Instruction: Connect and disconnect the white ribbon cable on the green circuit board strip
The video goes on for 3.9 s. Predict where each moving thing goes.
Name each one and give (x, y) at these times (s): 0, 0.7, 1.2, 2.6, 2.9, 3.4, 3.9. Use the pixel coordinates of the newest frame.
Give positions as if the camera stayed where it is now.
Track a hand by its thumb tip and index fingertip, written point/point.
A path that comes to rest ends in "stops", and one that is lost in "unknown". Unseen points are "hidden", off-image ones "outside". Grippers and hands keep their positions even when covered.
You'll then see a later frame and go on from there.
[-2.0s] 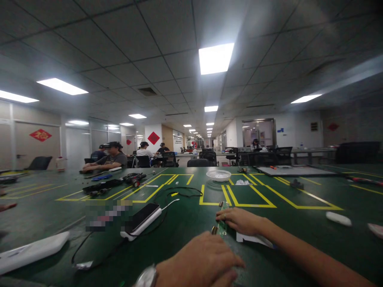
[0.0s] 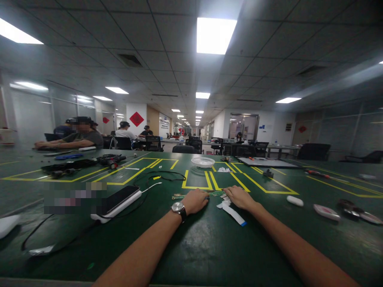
green circuit board strip: (211, 194) (195, 223) (214, 234) (209, 237) (206, 235) (199, 210) (216, 193)
white ribbon cable: (233, 213) (233, 213) (233, 213) (224, 212) (229, 212) (229, 208) (242, 212)
left hand: (208, 201)/(209, 200) (209, 204)/(211, 201) (210, 205)/(208, 201) (209, 206)/(210, 203) (208, 205)/(212, 201) (202, 193)/(205, 190) (204, 197)/(206, 194)
right hand: (225, 190)/(224, 193) (222, 199)/(222, 196) (222, 198)/(222, 196) (214, 201)/(212, 201) (218, 198)/(212, 198) (224, 194)/(220, 195) (236, 191)/(237, 192)

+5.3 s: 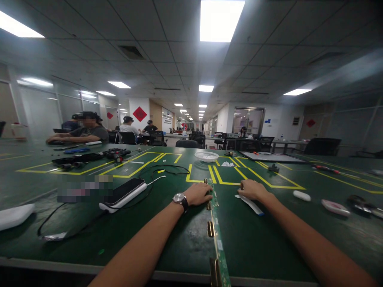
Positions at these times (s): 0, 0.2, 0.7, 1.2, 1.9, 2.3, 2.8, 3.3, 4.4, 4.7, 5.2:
green circuit board strip: (216, 227) (216, 228) (216, 229) (215, 229) (213, 227) (211, 223) (216, 191) (219, 188) (220, 188) (209, 208) (218, 225)
white ribbon cable: (250, 204) (250, 204) (238, 211) (229, 207) (231, 207) (230, 206) (244, 201) stops
left hand: (212, 197)/(213, 192) (212, 197)/(213, 192) (212, 197)/(212, 193) (212, 197)/(214, 194) (211, 197)/(215, 193) (207, 187)/(212, 181) (206, 188)/(210, 183) (208, 188)/(211, 184) (210, 191)/(213, 185) (209, 191)/(212, 186) (213, 197)/(214, 192)
right hand: (239, 189)/(241, 188) (234, 192)/(233, 192) (220, 196)/(218, 196) (219, 196)/(216, 193) (221, 194)/(219, 195) (223, 193)/(212, 194) (238, 185)/(238, 186) (237, 185)/(237, 185) (235, 186)/(231, 185) (227, 195)/(217, 191) (240, 191)/(239, 188)

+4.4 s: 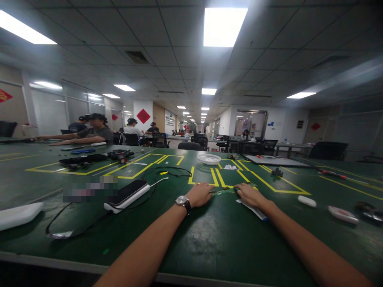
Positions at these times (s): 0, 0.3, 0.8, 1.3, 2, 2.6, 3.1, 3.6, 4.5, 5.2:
green circuit board strip: (222, 191) (211, 211) (221, 229) (221, 230) (216, 229) (216, 226) (223, 189) (224, 188) (211, 206) (213, 229)
white ribbon cable: (253, 210) (253, 210) (253, 210) (241, 212) (236, 210) (235, 210) (250, 206) stops
left hand: (213, 194)/(216, 188) (212, 194)/(215, 188) (216, 200)/(217, 195) (216, 201)/(217, 196) (214, 200)/(218, 197) (212, 192)/(215, 184) (211, 192)/(213, 183) (211, 195)/(213, 188) (214, 193)/(216, 188) (217, 200)/(217, 195)
right hand: (238, 190)/(234, 188) (230, 198)/(219, 195) (242, 194)/(242, 192) (224, 198)/(222, 196) (222, 198)/(222, 198) (224, 195)/(215, 197) (243, 189)/(239, 190) (242, 189)/(241, 188) (229, 195)/(223, 191) (238, 194)/(237, 191)

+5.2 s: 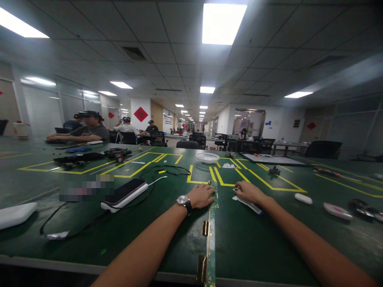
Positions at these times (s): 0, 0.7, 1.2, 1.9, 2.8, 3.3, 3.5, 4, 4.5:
green circuit board strip: (212, 227) (213, 228) (209, 228) (217, 190) (220, 187) (216, 188) (203, 204) (206, 221) (210, 223)
white ribbon cable: (248, 205) (239, 212) (235, 210) (239, 208) (239, 208) (239, 208) (239, 208) (239, 208) (236, 211)
left hand: (215, 198)/(216, 193) (216, 198)/(215, 193) (214, 198)/(216, 196) (207, 187)/(212, 180) (209, 189)/(212, 185) (211, 186)/(212, 183) (210, 187)/(211, 184) (214, 199)/(216, 194) (215, 199)/(215, 194)
right hand: (236, 192)/(235, 190) (221, 198)/(216, 193) (220, 198)/(216, 196) (231, 189)/(227, 188) (231, 190)/(233, 188) (227, 189)/(224, 187) (221, 197)/(214, 192) (230, 193)/(232, 192) (223, 196)/(221, 194)

